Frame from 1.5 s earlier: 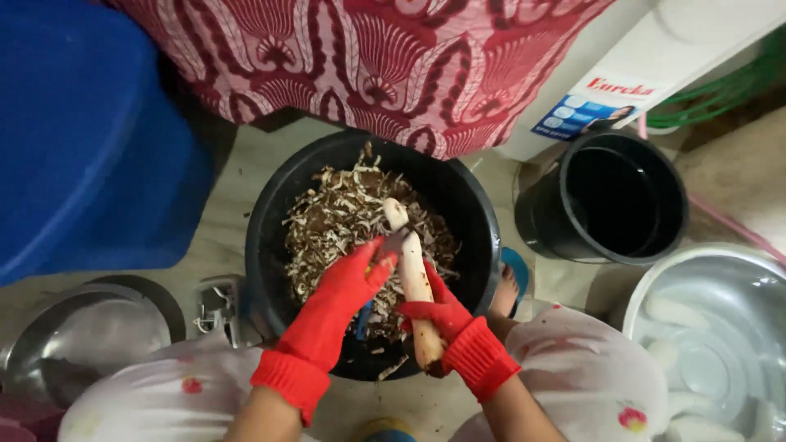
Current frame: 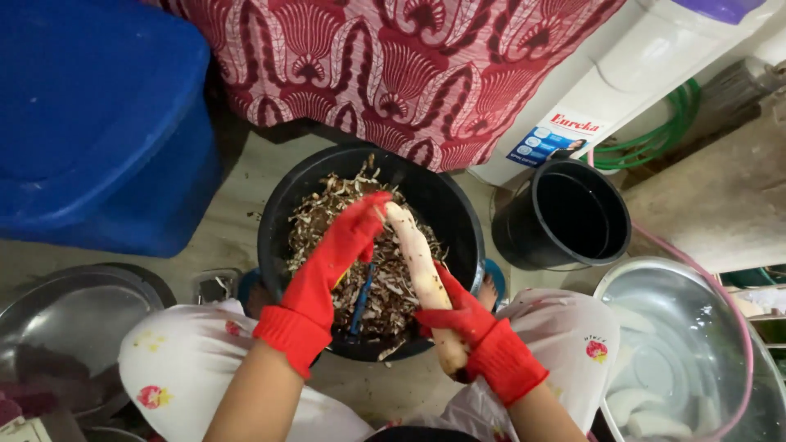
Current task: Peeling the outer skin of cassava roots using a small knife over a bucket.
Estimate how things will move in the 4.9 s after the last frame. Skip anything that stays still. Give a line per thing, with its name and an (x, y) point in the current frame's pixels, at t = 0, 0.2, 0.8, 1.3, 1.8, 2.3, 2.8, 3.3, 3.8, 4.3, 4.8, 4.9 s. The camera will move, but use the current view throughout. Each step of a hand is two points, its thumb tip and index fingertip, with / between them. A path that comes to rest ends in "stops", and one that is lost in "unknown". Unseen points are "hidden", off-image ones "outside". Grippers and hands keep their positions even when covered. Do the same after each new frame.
long peeled cassava root: (427, 285) (438, 288) (432, 288) (429, 289) (434, 281) (440, 276) (431, 279) (447, 271) (439, 272) (459, 261) (453, 262) (448, 263)
small yellow-handled knife: (356, 249) (380, 228) (377, 225) (355, 244) (396, 223) (406, 228) (398, 197) (415, 256) (421, 225) (426, 240) (430, 235) (430, 228)
left hand: (378, 209)/(392, 195) (394, 216)/(402, 191) (388, 215)/(394, 207) (383, 200)/(388, 210) (408, 225)/(415, 199) (411, 246)/(416, 194) (407, 206)/(407, 177) (423, 267)/(423, 211) (431, 234)/(423, 197) (437, 248)/(440, 212) (430, 239)/(431, 203) (432, 234)/(428, 196)
right hand: (419, 314)/(428, 257) (440, 314)/(428, 271) (432, 318)/(430, 267) (434, 309)/(429, 272) (433, 268)/(416, 281) (440, 264)/(426, 259) (436, 270)/(420, 266) (458, 229)/(419, 265) (454, 236)/(417, 260) (474, 229)/(435, 249) (465, 229)/(428, 253) (459, 227)/(421, 251)

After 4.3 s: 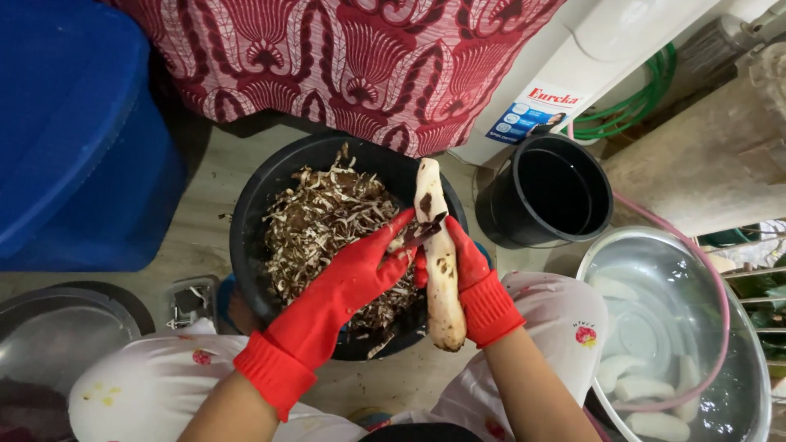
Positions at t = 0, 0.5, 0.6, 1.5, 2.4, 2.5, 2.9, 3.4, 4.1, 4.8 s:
long peeled cassava root: (440, 257) (433, 258) (428, 260) (440, 260) (437, 256) (438, 256) (438, 263) (432, 266) (420, 267) (421, 267)
small yellow-handled knife: (400, 244) (404, 238) (404, 231) (396, 244) (403, 234) (401, 234) (402, 230) (396, 233) (366, 211) (385, 225)
left hand: (412, 253)/(414, 213) (404, 244)/(404, 203) (406, 238)/(400, 196) (402, 259)/(405, 230) (406, 249)/(403, 223) (402, 247)/(402, 222) (404, 248)/(402, 218) (398, 246)/(398, 217) (368, 216)/(376, 193) (398, 240)/(394, 181)
right hand: (452, 221)/(413, 246) (443, 223)/(407, 251) (437, 221)/(399, 250) (456, 225)/(418, 250) (451, 218)/(416, 248) (454, 217)/(418, 248) (452, 216)/(412, 245) (448, 228)/(414, 255) (431, 233)/(402, 258) (411, 259)/(412, 227)

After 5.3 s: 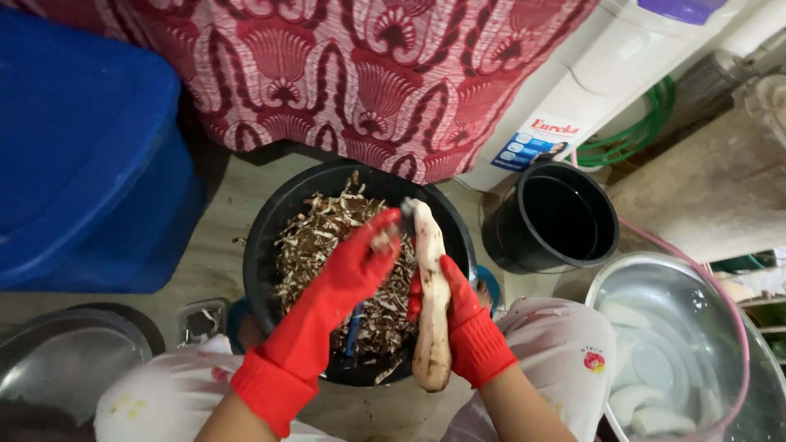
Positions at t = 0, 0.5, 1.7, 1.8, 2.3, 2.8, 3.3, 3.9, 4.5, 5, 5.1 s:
long peeled cassava root: (434, 295) (447, 286) (458, 285) (456, 291) (446, 235) (442, 227) (451, 217) (490, 212) (484, 222) (512, 215) (514, 213)
small yellow-handled knife: (388, 233) (421, 284) (432, 298) (434, 289) (390, 272) (431, 263) (428, 247) (435, 218) (455, 255) stops
left hand: (392, 245)/(394, 214) (431, 296)/(428, 243) (440, 314)/(448, 260) (440, 300)/(448, 252) (398, 245)/(409, 238) (443, 277)/(421, 214) (431, 267)/(421, 202) (449, 216)/(430, 198) (472, 268)/(453, 212) (470, 261)/(457, 224) (464, 262)/(454, 227)
right hand: (440, 254)/(409, 274) (465, 245)/(439, 247) (459, 218)/(439, 229) (465, 231)/(445, 239) (471, 211)/(452, 208) (451, 208)/(438, 203) (449, 188)/(433, 192) (480, 189)/(475, 192) (489, 200)/(490, 200) (508, 196)/(511, 182) (509, 197)/(510, 184)

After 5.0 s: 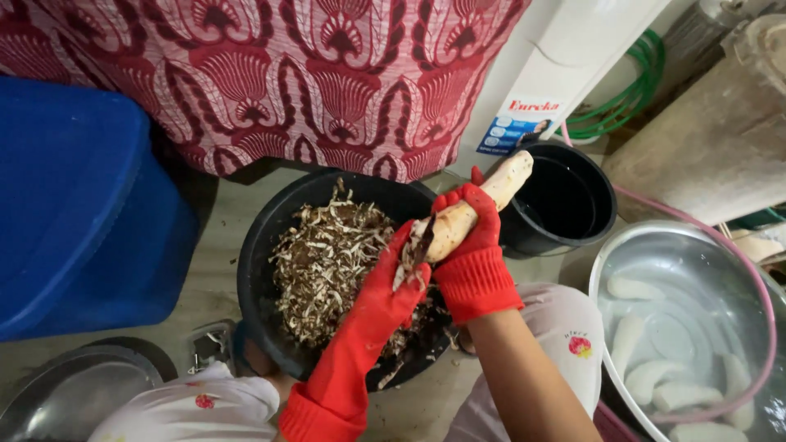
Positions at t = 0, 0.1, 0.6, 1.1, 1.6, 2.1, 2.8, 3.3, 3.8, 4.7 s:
long peeled cassava root: (476, 206) (477, 205) (483, 191) (436, 170) (446, 190) (441, 199) (435, 213) (429, 210) (411, 225) (407, 236)
small yellow-handled knife: (415, 262) (413, 260) (407, 289) (397, 248) (389, 250) (404, 265) (408, 272) (367, 267) (393, 255) (347, 273)
left hand: (428, 262)/(417, 225) (424, 264)/(415, 228) (396, 264)/(423, 255) (415, 256)/(381, 196) (404, 251)/(387, 211) (423, 266)/(400, 205) (421, 276)/(400, 213) (383, 256)/(370, 219) (396, 274)/(390, 222) (355, 247)/(352, 235)
right hand: (469, 188)/(472, 172) (468, 189)/(470, 176) (478, 185)/(480, 170) (414, 192)/(404, 180) (413, 197)/(408, 192) (426, 201)/(416, 192) (427, 211)/(419, 203) (449, 209)/(403, 203) (401, 285)/(400, 234) (421, 241)/(397, 262)

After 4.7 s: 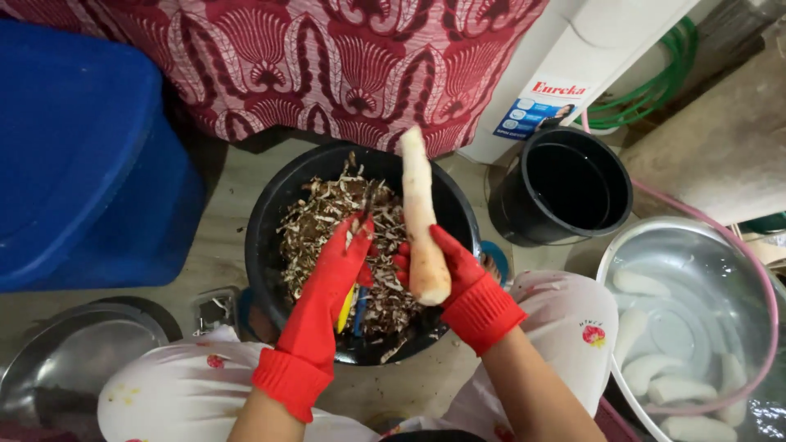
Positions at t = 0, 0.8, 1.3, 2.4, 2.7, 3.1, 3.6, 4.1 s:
long peeled cassava root: (420, 217) (414, 222) (416, 218) (410, 228) (412, 231) stops
small yellow-handled knife: (357, 252) (367, 238) (406, 259) (393, 245) (399, 246) (398, 250) (396, 250) (393, 239)
left hand: (367, 225)/(363, 213) (382, 238)/(370, 197) (406, 269)/(401, 218) (402, 254)/(386, 196) (401, 260)/(391, 196) (401, 270)/(400, 208) (401, 271)/(396, 210) (396, 250)/(391, 198)
right hand: (434, 223)/(408, 244) (419, 235)/(397, 239) (413, 224)/(399, 228) (437, 218)/(405, 237) (424, 223)/(398, 228) (424, 218)/(398, 229) (423, 219)/(398, 236) (420, 218)/(397, 240)

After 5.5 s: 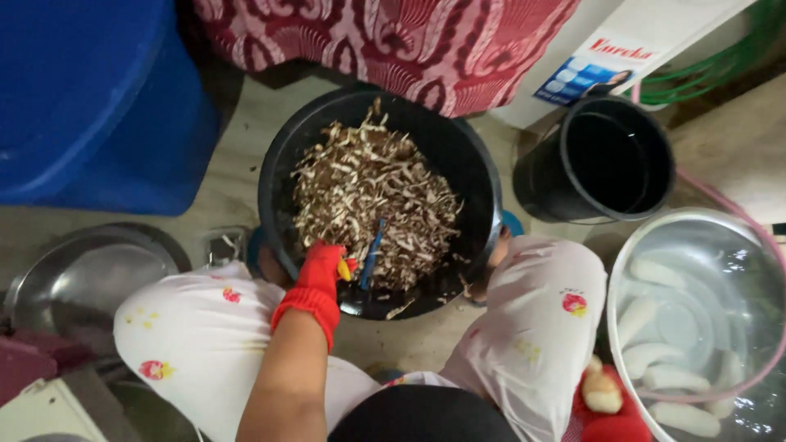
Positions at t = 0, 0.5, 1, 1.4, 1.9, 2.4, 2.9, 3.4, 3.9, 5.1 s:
small yellow-handled knife: (343, 265) (322, 261) (382, 241) (347, 222) (335, 217) (323, 211) (302, 267) (325, 255) (351, 241) (412, 110)
short brown unpeeled cassava root: hidden hidden hidden hidden hidden (352, 204) (357, 212) (347, 202) (360, 204) (442, 139)
left hand: (344, 247)/(341, 246) (322, 242)/(321, 240) (391, 252)/(389, 244) (354, 223)/(347, 220) (322, 177)/(316, 182) (331, 214)/(337, 212) (318, 251)/(315, 249) (349, 221)/(320, 200) (359, 204)/(362, 217) (398, 124)/(410, 71)
right hand: (596, 374)/(588, 372) (682, 389)/(671, 371) (664, 123)/(657, 100) (565, 69)/(558, 54) (589, 66)/(578, 53) (583, 55)/(579, 51) (587, 53)/(581, 48) (588, 63)/(584, 59) (529, 99)/(532, 89) (408, 171)/(433, 112)

